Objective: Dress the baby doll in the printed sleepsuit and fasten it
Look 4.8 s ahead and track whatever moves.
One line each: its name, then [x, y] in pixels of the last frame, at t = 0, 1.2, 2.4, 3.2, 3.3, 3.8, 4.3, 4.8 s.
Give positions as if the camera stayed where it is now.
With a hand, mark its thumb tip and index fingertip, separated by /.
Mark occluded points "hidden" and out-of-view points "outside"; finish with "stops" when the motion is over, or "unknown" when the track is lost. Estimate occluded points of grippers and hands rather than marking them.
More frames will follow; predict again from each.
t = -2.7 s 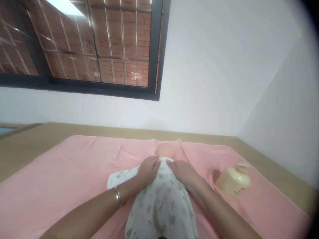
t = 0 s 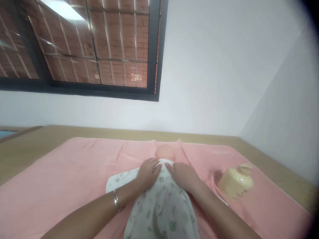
white printed baby sleepsuit: [162, 200] [162, 203] [163, 207] stops

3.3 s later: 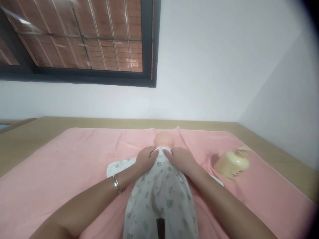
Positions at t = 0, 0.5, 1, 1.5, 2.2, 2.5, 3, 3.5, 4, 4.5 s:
white printed baby sleepsuit: [160, 189] [161, 190] [161, 190] [160, 189] [160, 187] [161, 186] [161, 186] [161, 182] [160, 177] [159, 178]
right hand: [164, 150]/[171, 159] [164, 150]/[171, 160] [164, 150]/[171, 160] [164, 150]/[171, 160] [164, 149]/[170, 160] [166, 149]/[169, 160] [164, 151]/[167, 159] [163, 151]/[167, 160] [163, 152]/[166, 163] [163, 151]/[167, 161]

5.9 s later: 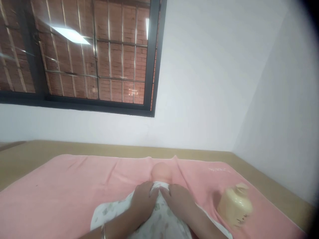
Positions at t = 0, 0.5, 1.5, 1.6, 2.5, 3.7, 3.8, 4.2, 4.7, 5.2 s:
white printed baby sleepsuit: [159, 218] [159, 225] [159, 231] [159, 232] [159, 230] [159, 231] [159, 230] [159, 229] [160, 231] [159, 234]

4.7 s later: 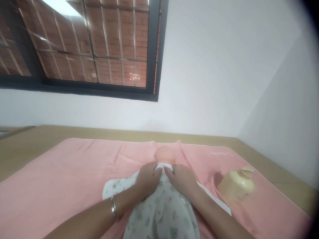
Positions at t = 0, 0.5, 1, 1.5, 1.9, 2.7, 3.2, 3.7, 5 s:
left hand: [160, 168]/[158, 173] [159, 168]/[158, 173] [160, 168]/[158, 174] [159, 169]/[158, 174] [159, 169]/[157, 174] [159, 168]/[159, 173] [160, 167]/[158, 174] [159, 168]/[159, 174] [153, 161]/[154, 169]
right hand: [167, 167]/[172, 177] [167, 167]/[172, 177] [167, 167]/[173, 176] [166, 169]/[173, 178] [166, 170]/[171, 178] [166, 169]/[172, 177] [166, 171]/[170, 177] [165, 169]/[170, 177] [156, 187]/[159, 164]

